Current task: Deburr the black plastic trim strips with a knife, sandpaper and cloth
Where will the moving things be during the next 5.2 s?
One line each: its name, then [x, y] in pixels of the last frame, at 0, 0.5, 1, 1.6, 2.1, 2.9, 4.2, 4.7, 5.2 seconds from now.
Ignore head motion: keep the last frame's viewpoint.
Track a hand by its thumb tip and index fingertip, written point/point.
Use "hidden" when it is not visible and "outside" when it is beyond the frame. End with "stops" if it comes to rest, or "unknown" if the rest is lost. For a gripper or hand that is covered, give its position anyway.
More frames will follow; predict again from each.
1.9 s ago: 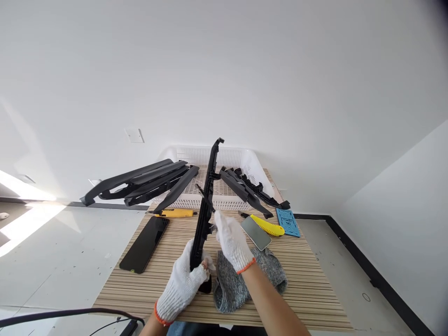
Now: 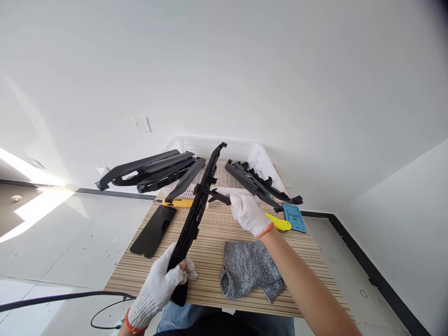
black plastic trim strip: [196, 212] [196, 212] [198, 210] [198, 209] [197, 210] [205, 208] [205, 203] stops
black caliper: [224, 199] [223, 201] [223, 202] [220, 215] [221, 211] [227, 223] [222, 215] [225, 221] [231, 215]
left hand: [188, 262]/[186, 269] [185, 267]/[181, 269] [187, 264]/[182, 266] [189, 266]/[187, 264] [203, 273]/[197, 252] [207, 299]/[206, 248] [196, 255]/[201, 245] [202, 248]/[203, 245] [207, 245]/[202, 247]
right hand: [232, 203]/[226, 197] [229, 196]/[226, 198] [229, 201]/[226, 210] [228, 209]/[223, 206] [226, 208]/[230, 223] [237, 219]/[226, 215] [229, 212]/[231, 232] [233, 217]/[224, 213] [247, 218]/[238, 209]

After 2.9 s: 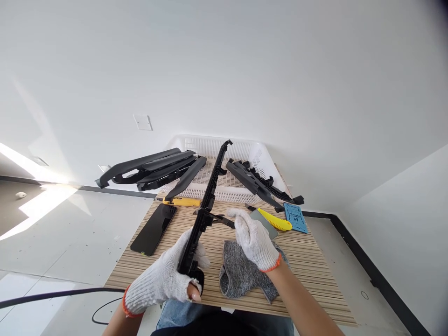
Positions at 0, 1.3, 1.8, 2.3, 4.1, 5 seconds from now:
black plastic trim strip: [205, 207] [204, 202] [205, 201] [206, 200] [203, 196] [203, 191]
black caliper: [227, 222] [221, 214] [224, 220] [231, 214] [230, 233] [238, 217]
left hand: [206, 298]/[205, 247] [195, 254]/[200, 244] [201, 247]/[202, 244] [206, 244]/[201, 246] [203, 238]/[203, 245] [202, 238]/[202, 238]
right hand: [237, 218]/[226, 215] [229, 211]/[231, 231] [233, 216]/[224, 212] [247, 217]/[238, 208] [258, 277]/[256, 272] [243, 228]/[245, 228]

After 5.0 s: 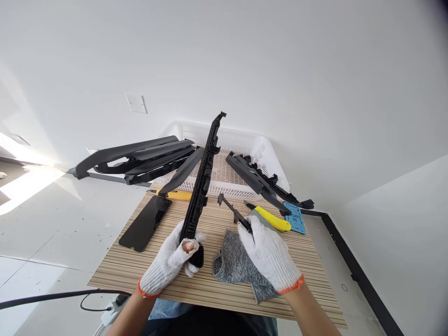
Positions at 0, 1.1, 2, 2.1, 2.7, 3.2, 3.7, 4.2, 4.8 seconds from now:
black plastic trim strip: [202, 186] [199, 190] [201, 195] [202, 195] [202, 196] [200, 197] [200, 195] [197, 196] [202, 193]
black caliper: [239, 217] [217, 214] [218, 216] [218, 216] [221, 216] [221, 225] [217, 228] [213, 226] [218, 220]
left hand: [198, 238]/[198, 236] [198, 252]/[199, 239] [194, 253]/[202, 236] [193, 253]/[202, 236] [190, 252]/[207, 241] [185, 238]/[203, 243] [193, 232]/[182, 239] [200, 262]/[198, 238] [201, 253]/[202, 256]
right hand: [242, 227]/[243, 227] [221, 219]/[217, 203] [227, 218]/[233, 227] [228, 218]/[235, 229] [218, 222]/[235, 230] [228, 226]/[236, 239] [225, 228]/[235, 240] [217, 229]/[227, 240] [224, 222]/[235, 235]

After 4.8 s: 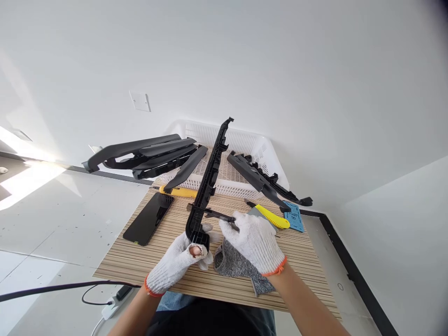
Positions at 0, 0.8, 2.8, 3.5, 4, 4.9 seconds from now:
black plastic trim strip: [205, 189] [205, 189] [208, 183] [210, 182] [213, 176] [210, 175]
black caliper: [221, 216] [219, 219] [245, 236] stops
grey and white sanding block: [260, 217] [260, 217] [260, 217] [262, 222] [258, 218] [246, 231]
left hand: [204, 246]/[204, 250] [205, 246]/[207, 249] [209, 244]/[202, 259] [213, 240]/[220, 236] [209, 224]/[200, 234] [208, 228]/[206, 221]
right hand: [226, 218]/[236, 231] [227, 221]/[234, 232] [245, 258]/[247, 259] [262, 231]/[264, 219] [261, 230]/[262, 218] [251, 244]/[251, 231]

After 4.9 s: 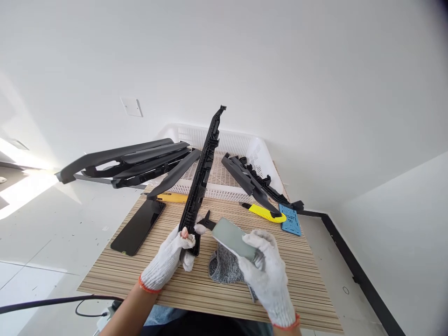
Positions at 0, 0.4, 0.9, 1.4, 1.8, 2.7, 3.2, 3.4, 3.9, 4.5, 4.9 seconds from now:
black plastic trim strip: [199, 180] [202, 178] [200, 182] [193, 184] [200, 184] [200, 188] [201, 188] stops
grey and white sanding block: [234, 239] [230, 232] [240, 234] [245, 242] [226, 291] [203, 285] [208, 269] [207, 272] [215, 261] [220, 258] [219, 260]
left hand: [197, 236]/[196, 228] [201, 234]/[201, 230] [212, 249]/[209, 228] [207, 247]/[203, 243] [202, 243]/[201, 248] [200, 242]/[199, 248] [201, 243]/[197, 249] [201, 243]/[197, 250] [202, 244]/[196, 252] stops
right hand: [243, 252]/[243, 238] [235, 245]/[235, 232] [240, 241]/[241, 230] [245, 244]/[245, 231] [235, 264]/[232, 269] [217, 250]/[220, 259] [223, 246]/[226, 254] [220, 250]/[225, 257] [222, 250]/[224, 244] [230, 245]/[229, 242] [228, 246]/[227, 247]

